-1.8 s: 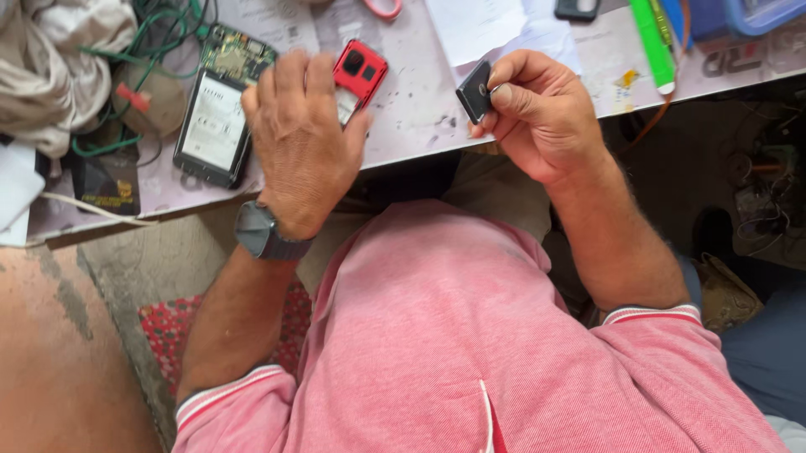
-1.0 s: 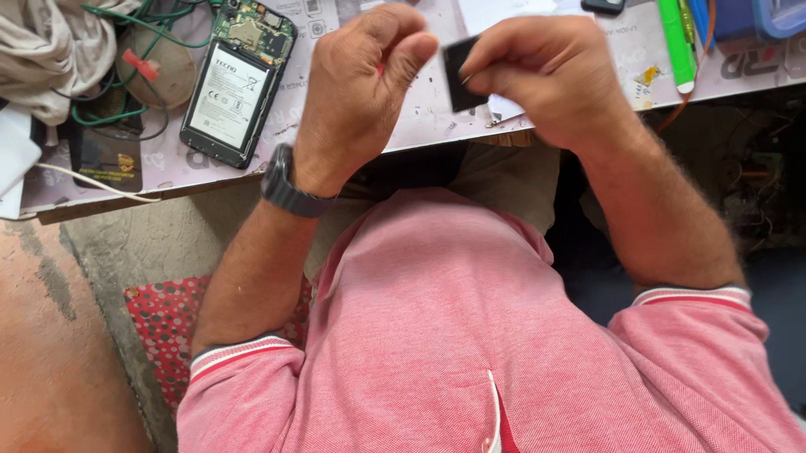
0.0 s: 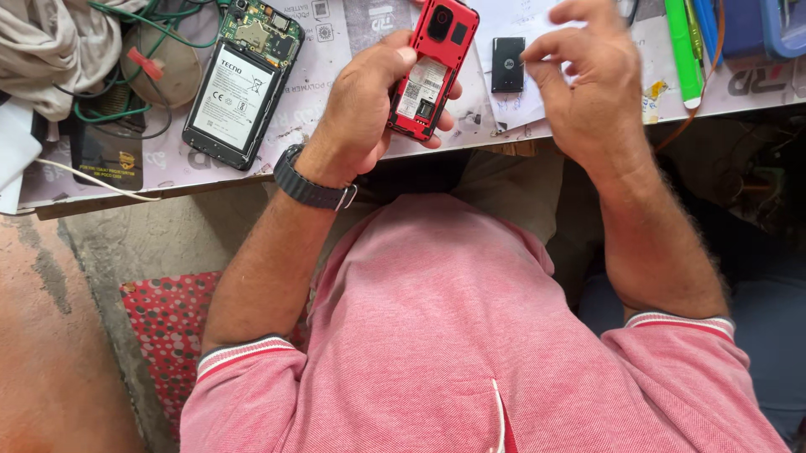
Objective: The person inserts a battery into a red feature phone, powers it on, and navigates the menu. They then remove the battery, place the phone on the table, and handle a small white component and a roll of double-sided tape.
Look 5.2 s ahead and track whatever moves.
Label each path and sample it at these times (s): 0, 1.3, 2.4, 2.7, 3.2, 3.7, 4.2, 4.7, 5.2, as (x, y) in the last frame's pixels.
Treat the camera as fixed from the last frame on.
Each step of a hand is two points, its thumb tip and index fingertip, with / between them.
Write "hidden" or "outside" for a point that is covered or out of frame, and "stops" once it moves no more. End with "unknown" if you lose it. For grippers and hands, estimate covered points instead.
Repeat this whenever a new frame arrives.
red feature phone: (432, 69) (426, 94) (451, 93) stops
roll of tape: hidden hidden (494, 6) (553, 30) (584, 22) (584, 33) (549, 55) (546, 26) (536, 34)
left hand: (404, 51)/(444, 48) (429, 90)/(421, 73) (416, 65)/(412, 64) (471, 71)/(466, 69) (493, 97)/(490, 98) (502, 48)/(510, 32) (502, 76)/(507, 31) (481, 57)/(486, 26) (472, 38)/(468, 40)
right hand: (533, 65)/(535, 54) (448, 73)/(465, 45) (502, 28)/(493, 23) (543, 56)/(548, 46) (581, 56)/(589, 46) (585, 60)/(597, 50) (580, 96)/(620, 12) (541, 69)/(568, 39) (530, 80)/(556, 46)

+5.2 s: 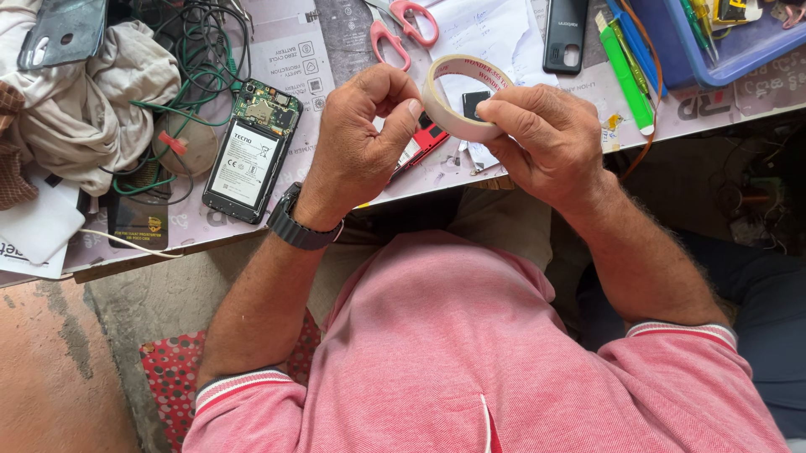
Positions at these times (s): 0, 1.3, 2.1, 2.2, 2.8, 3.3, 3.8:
roll of tape: (469, 98) (463, 121) (414, 51) (388, 36) outside outside (357, 14)
pink-handled scissors: (395, 19) (395, 19) (395, 19) (395, 19) (443, 15) (381, 93) (377, 75)
left hand: (416, 106)/(413, 108) (414, 108)/(418, 116) (330, 60)/(339, 65) (305, 48)/(315, 50) (272, 11)/(285, 7) (295, 16)/(308, 13) (297, 31)/(313, 29)
right hand: (472, 134)/(484, 108) (468, 142)/(481, 107) (440, 75)/(427, 26) (438, 37)/outside (461, 48)/(469, 1) (420, 98)/(433, 130) (407, 75)/(389, 95)

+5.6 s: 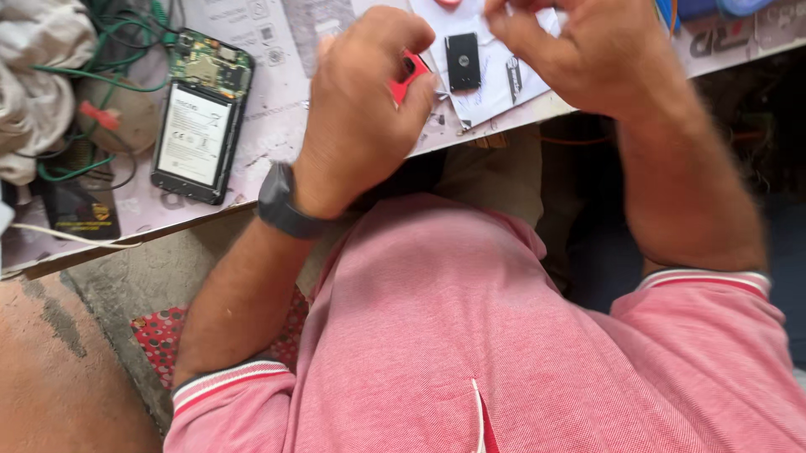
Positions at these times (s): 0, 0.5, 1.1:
left hand: (423, 75)/(422, 46) (426, 94)/(430, 88) (433, 100)/(432, 92)
right hand: (520, 40)/(511, 37) (502, 102)/(509, 81) (488, 100)/(480, 93)

